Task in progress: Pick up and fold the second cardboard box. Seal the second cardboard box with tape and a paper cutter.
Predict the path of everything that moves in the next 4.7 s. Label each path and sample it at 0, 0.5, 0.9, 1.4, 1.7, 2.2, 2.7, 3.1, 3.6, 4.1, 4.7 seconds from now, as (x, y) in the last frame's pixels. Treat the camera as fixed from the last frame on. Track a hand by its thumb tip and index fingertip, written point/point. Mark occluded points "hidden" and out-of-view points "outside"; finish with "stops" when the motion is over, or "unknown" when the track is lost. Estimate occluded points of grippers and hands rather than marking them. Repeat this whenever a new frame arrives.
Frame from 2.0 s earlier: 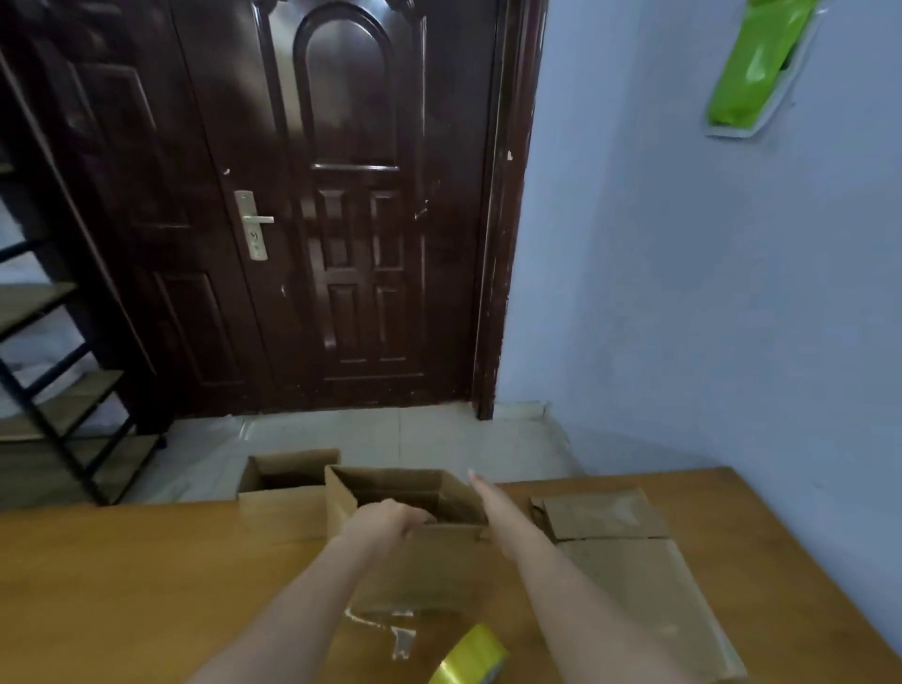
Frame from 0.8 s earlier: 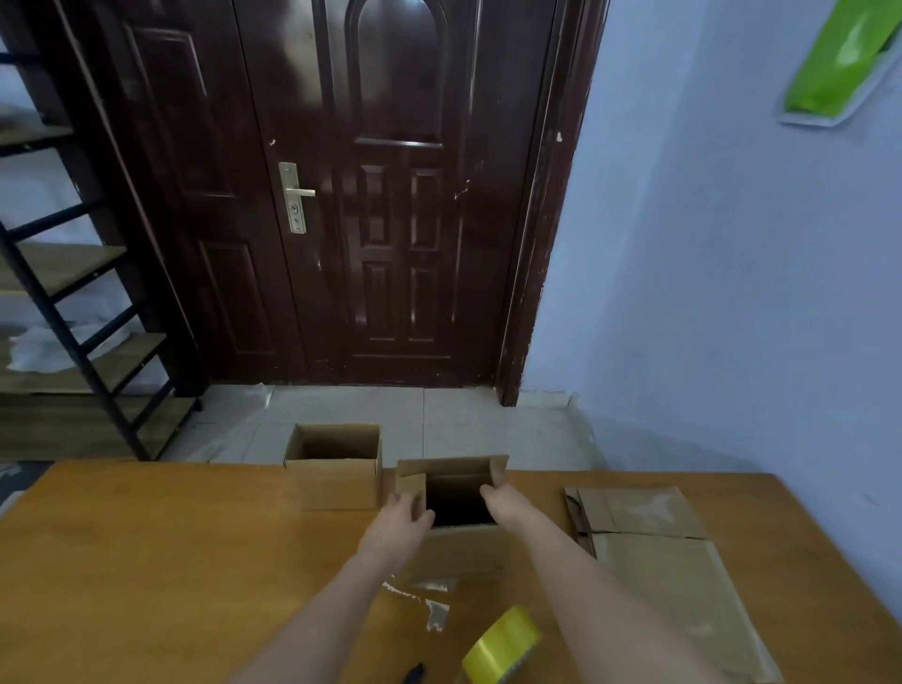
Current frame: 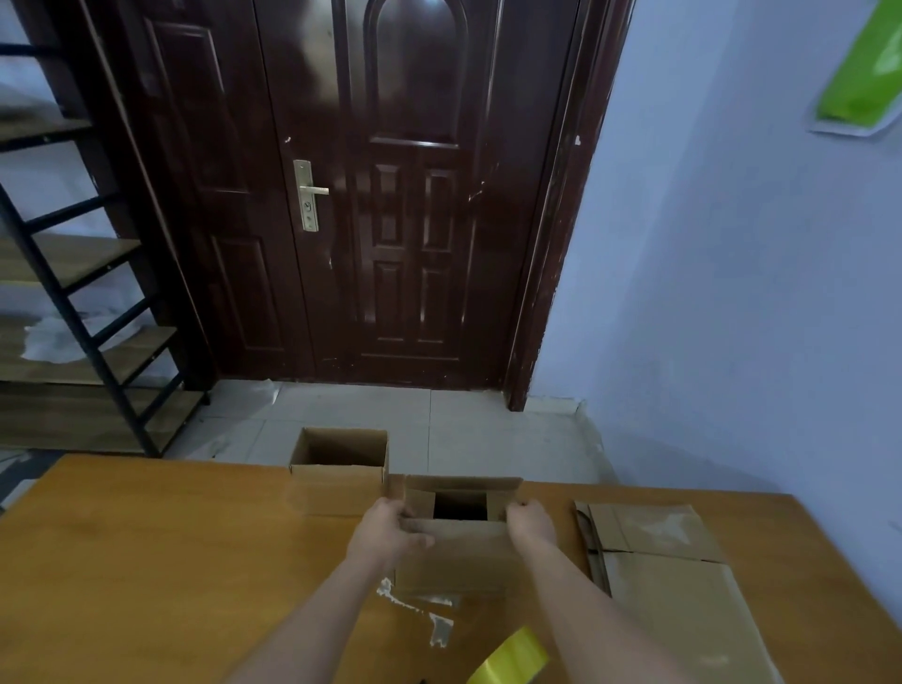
small brown cardboard box: (457, 539) (458, 542) (458, 545) (458, 545) (456, 543) (461, 545) (462, 542) (462, 544) (455, 546) (448, 550) (448, 555)
yellow tape roll: (509, 661) (509, 661) (509, 661) (509, 661) (509, 661) (509, 661) (518, 660) outside (525, 598) (500, 528) (481, 524)
left hand: (433, 536)/(413, 510) (429, 530)/(415, 474) (434, 530)/(430, 506) (431, 531)/(440, 504) (430, 529)/(437, 499) (429, 529)/(436, 499) (427, 530)/(436, 496) (429, 531)/(436, 498) (426, 532)/(436, 499) (415, 540)/(433, 499) (437, 512)/(433, 503)
right hand: (515, 508)/(520, 505) (519, 472)/(518, 488) (506, 512)/(513, 506) (505, 513)/(513, 509) (506, 517)/(516, 512) (460, 654)/(452, 630) outside outside (478, 547)/(477, 558) (462, 489)/(456, 492) (423, 498)/(445, 491)

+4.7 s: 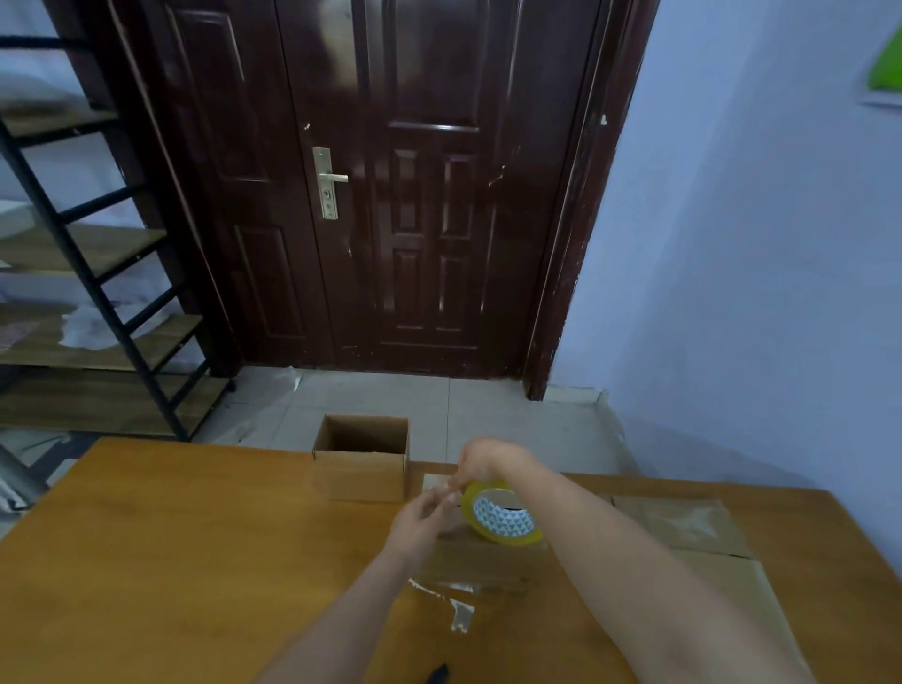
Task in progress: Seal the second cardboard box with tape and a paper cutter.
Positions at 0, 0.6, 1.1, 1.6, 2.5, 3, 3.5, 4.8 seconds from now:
small brown cardboard box: (469, 543) (480, 541) (485, 527) stops
yellow tape roll: (503, 513) (502, 499) (588, 491) (569, 490) (589, 512) (584, 519) (579, 519) (576, 519)
left hand: (459, 500)/(454, 492) (430, 492)/(444, 509) (450, 495)/(459, 500) (439, 493)/(451, 496) (427, 492)/(442, 505) (425, 492)/(446, 498) (428, 491)/(443, 509) (426, 505)/(430, 519)
right hand: (444, 486)/(466, 480) (480, 493)/(475, 444) (543, 506)/(539, 478) (553, 492)/(540, 459) (562, 520)/(553, 462) (556, 521)/(556, 481) stops

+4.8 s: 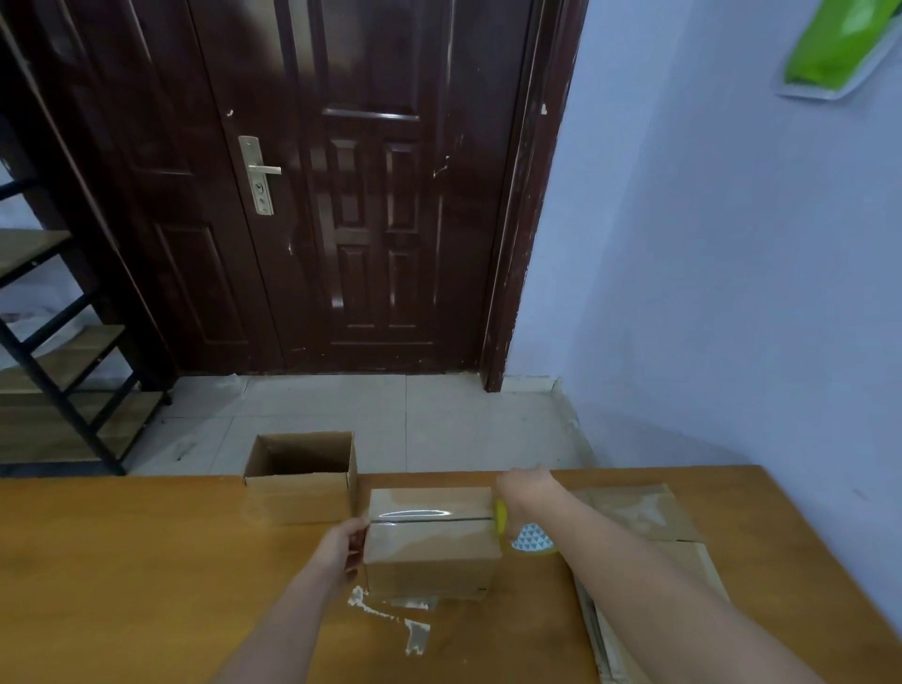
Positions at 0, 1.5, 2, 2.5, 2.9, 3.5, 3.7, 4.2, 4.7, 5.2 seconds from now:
yellow tape roll: (527, 527) (520, 547) (509, 541) (509, 546) (524, 548) stops
black paper cutter: outside outside outside outside outside outside outside (563, 570) (533, 566) (530, 556)
left hand: (370, 527)/(377, 541) (420, 497)/(374, 468) (472, 500)/(417, 474) (436, 506)/(416, 464) (415, 511)/(431, 476) (424, 537)/(443, 523) (424, 538)/(456, 515) (491, 532)/(495, 499) (491, 546)/(505, 506) (490, 546)/(507, 504)
right hand: (510, 534)/(508, 490) (503, 551)/(503, 514) (530, 536)/(513, 511) (505, 563)/(510, 492) (452, 654)/(453, 642) outside outside/(427, 677) (556, 586)/(550, 567) (539, 573)/(539, 590) (538, 560)/(540, 573)

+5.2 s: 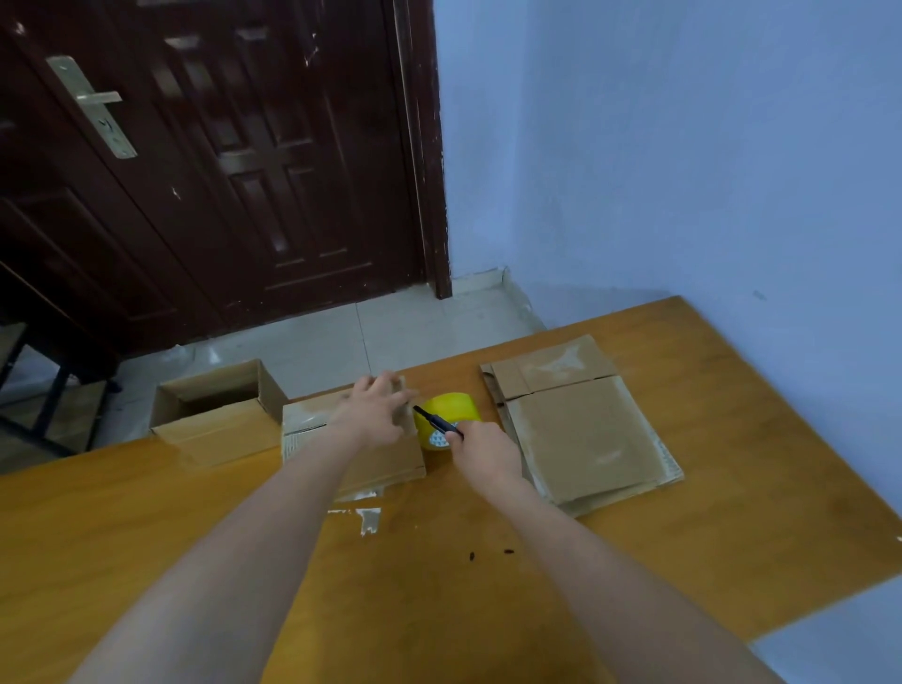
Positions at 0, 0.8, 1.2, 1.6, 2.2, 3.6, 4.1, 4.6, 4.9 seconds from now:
yellow tape roll: (448, 420) (448, 420) (448, 420) (448, 420) (450, 423) (461, 520) (442, 529) (420, 540) (431, 535)
black paper cutter: (438, 423) (389, 578) (377, 591) (395, 594) stops
left hand: (404, 426)/(418, 385) (401, 427)/(416, 384) (399, 425)/(412, 382) (397, 426)/(401, 376) (394, 427)/(414, 393) (427, 424)/(411, 388) (425, 423)/(412, 390) (388, 407)/(385, 385) (336, 411)/(329, 395)
right hand: (449, 425)/(458, 436) (413, 590)/(408, 578) (400, 569)/(402, 560) (441, 396)/(427, 383) (422, 410)/(418, 409) (395, 532)/(392, 519) unknown

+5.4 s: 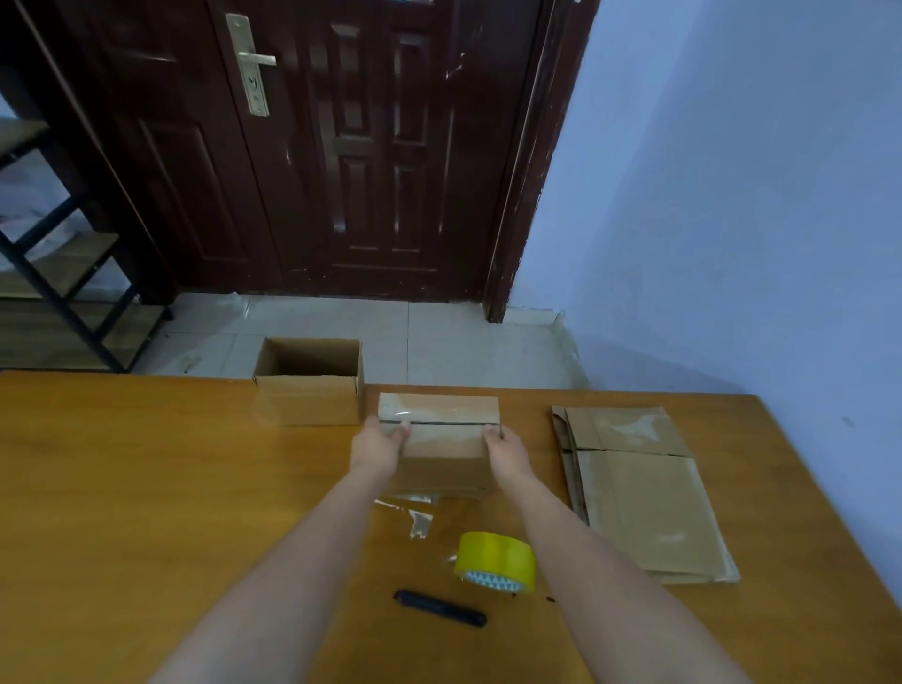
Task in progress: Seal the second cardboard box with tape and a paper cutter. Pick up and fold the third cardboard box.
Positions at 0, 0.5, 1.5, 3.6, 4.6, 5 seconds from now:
small brown cardboard box: (440, 446) (438, 442) (481, 365) (430, 375) stops
left hand: (406, 420)/(384, 419) (407, 416)/(376, 402) (421, 397)/(418, 344) (446, 431)/(431, 393) (628, 517)/(579, 484) (622, 450)/(583, 430)
right hand: (488, 424)/(486, 427) (485, 408)/(495, 415) (534, 368)/(530, 373) (532, 424)/(549, 387) (692, 506)/(716, 487) (718, 473)/(724, 483)

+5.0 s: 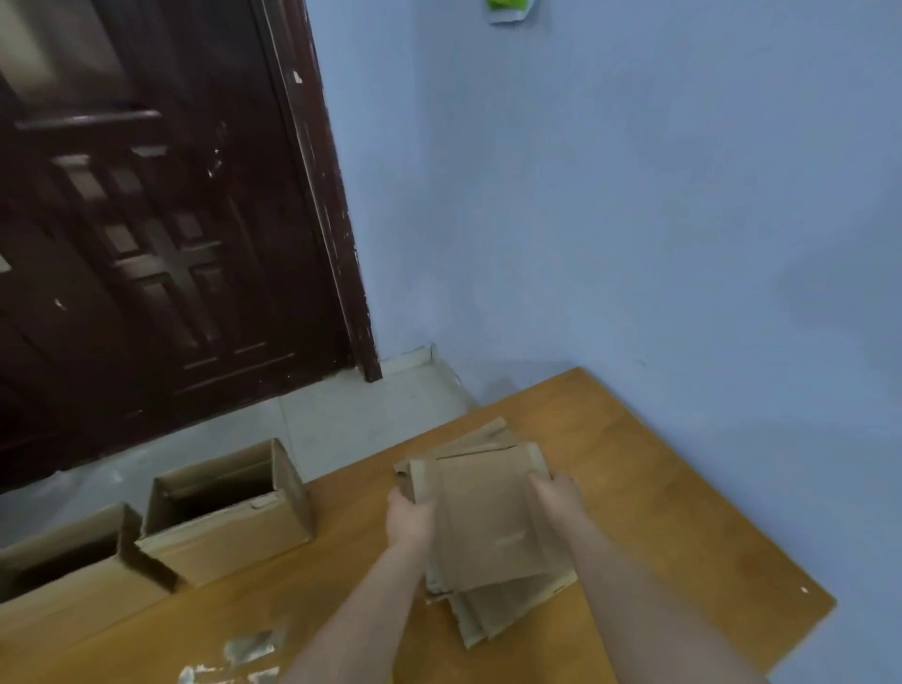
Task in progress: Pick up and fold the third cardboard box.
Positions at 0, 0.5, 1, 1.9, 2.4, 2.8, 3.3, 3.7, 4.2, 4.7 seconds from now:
brown cardboard box with old tape marks: (483, 519) (423, 434) (253, 550) outside (147, 683) outside outside outside outside outside
left hand: (433, 496)/(400, 489) (374, 440)/(395, 422) (249, 495)/(294, 461) (101, 635)/(117, 654) (91, 666)/(78, 613) (66, 683)/(102, 628) outside/(21, 632) (130, 672)/(116, 628) outside/(116, 624) (136, 683)/(129, 626)
right hand: (530, 473)/(549, 476) (529, 390)/(514, 425) (322, 409)/(323, 453) (217, 587)/(224, 586) (221, 604)/(242, 555) (184, 611)/(249, 548) (217, 630)/(253, 548) (236, 605)/(263, 569) (211, 601)/(239, 557) (209, 604)/(235, 562)

